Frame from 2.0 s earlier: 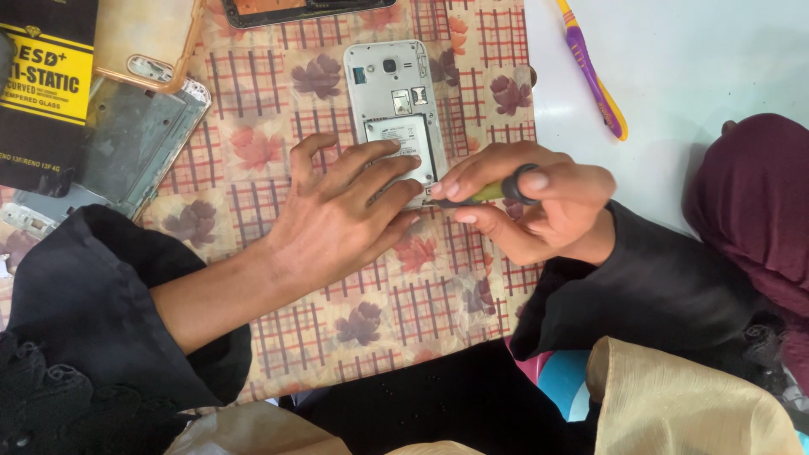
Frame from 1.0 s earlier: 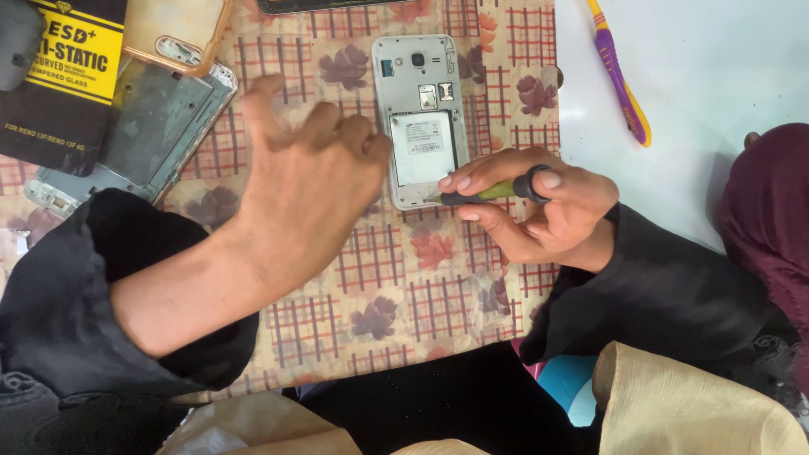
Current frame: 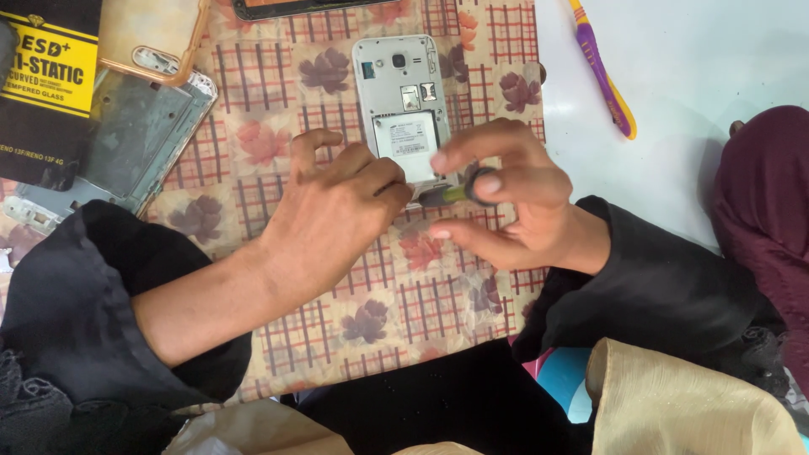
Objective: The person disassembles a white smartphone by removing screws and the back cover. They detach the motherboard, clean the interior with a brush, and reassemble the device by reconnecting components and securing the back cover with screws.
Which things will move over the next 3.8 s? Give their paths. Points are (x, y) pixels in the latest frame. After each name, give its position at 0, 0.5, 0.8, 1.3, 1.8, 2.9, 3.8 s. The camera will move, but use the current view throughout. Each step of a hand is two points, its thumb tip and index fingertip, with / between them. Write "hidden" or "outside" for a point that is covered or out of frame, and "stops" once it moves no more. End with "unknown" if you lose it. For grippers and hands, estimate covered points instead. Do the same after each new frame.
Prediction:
right hand: (441, 212)/(477, 178) (454, 199)/(480, 163) (449, 201)/(487, 168) (441, 205)/(475, 167) (439, 219)/(466, 180) (439, 217)/(461, 185) (443, 210)/(483, 176)

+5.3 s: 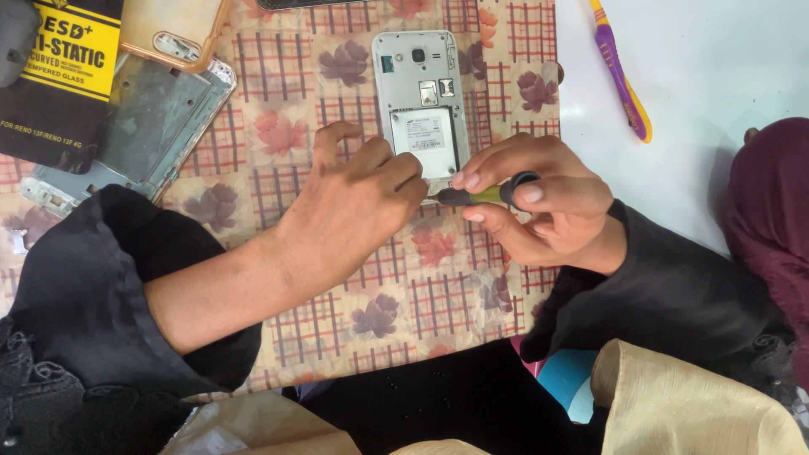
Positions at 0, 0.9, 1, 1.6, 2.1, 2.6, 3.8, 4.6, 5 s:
green and black screwdriver: (485, 195) (486, 175) (486, 172) (512, 192) (511, 145) (485, 128) (486, 118) stops
left hand: (380, 204)/(402, 197) (382, 204)/(405, 193) (382, 205)/(407, 192) (405, 205)/(418, 195) (401, 210)/(408, 202) (381, 201)/(407, 167) (386, 206)/(405, 167) (385, 207)/(403, 166) (393, 214)/(405, 196)
right hand: (468, 214)/(515, 185) (474, 193)/(515, 146) (467, 199)/(510, 142) (475, 202)/(539, 160) (472, 171)/(564, 116) (455, 157)/(519, 87) (452, 154)/(524, 75) stops

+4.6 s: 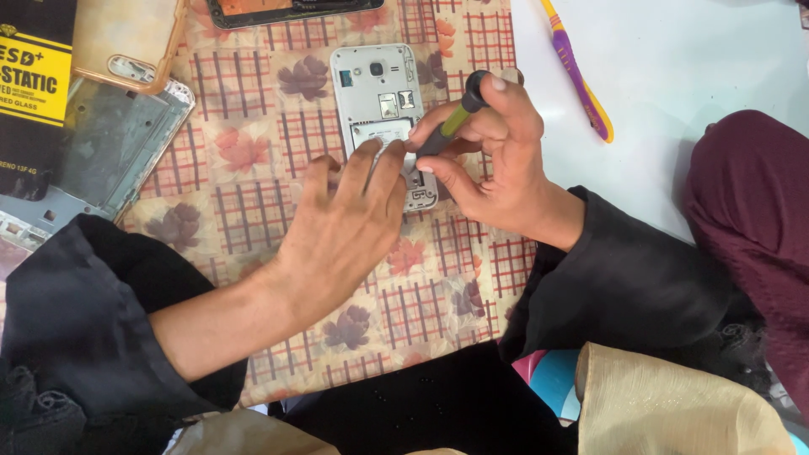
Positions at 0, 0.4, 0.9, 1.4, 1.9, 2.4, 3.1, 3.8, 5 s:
green and black screwdriver: (451, 123) (450, 124) (449, 121) (455, 115) (456, 120) (456, 122) (433, 179) (421, 178) (416, 184)
left hand: (362, 214)/(377, 172) (369, 220)/(381, 202) (358, 214)/(375, 177) (370, 210)/(379, 171) (372, 209)/(385, 171) (335, 204)/(359, 167) (370, 187)/(385, 174) (379, 187)/(386, 180) (382, 188)/(388, 176)
right hand: (422, 161)/(488, 80) (419, 160)/(484, 82) (421, 162)/(486, 78) (422, 160)/(493, 71) (422, 161)/(496, 75) (424, 159)/(499, 78) (402, 211)/(467, 156) (415, 203)/(449, 155) (410, 208)/(444, 157)

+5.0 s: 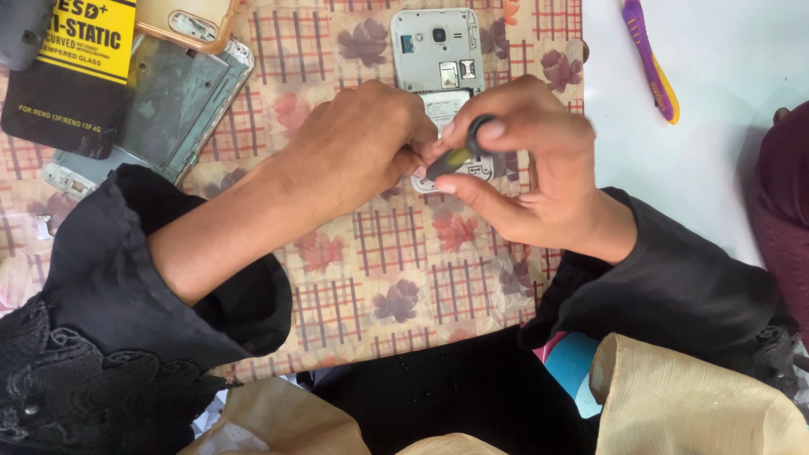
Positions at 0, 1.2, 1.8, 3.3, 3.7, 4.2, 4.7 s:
green and black screwdriver: (456, 157) (472, 158) (467, 163) (526, 154) (510, 153) (540, 151) (537, 88)
left hand: (416, 165)/(423, 153) (418, 160)/(423, 151) (417, 162)/(421, 158) (358, 146)/(364, 152) (314, 174)/(317, 165) (390, 187)/(415, 181) (402, 176)/(416, 151)
right hand: (447, 184)/(490, 126) (451, 178)/(494, 125) (442, 188)/(492, 140) (487, 171)/(582, 111) (477, 189)/(539, 114) (493, 176)/(601, 97) (492, 121)/(587, 31)

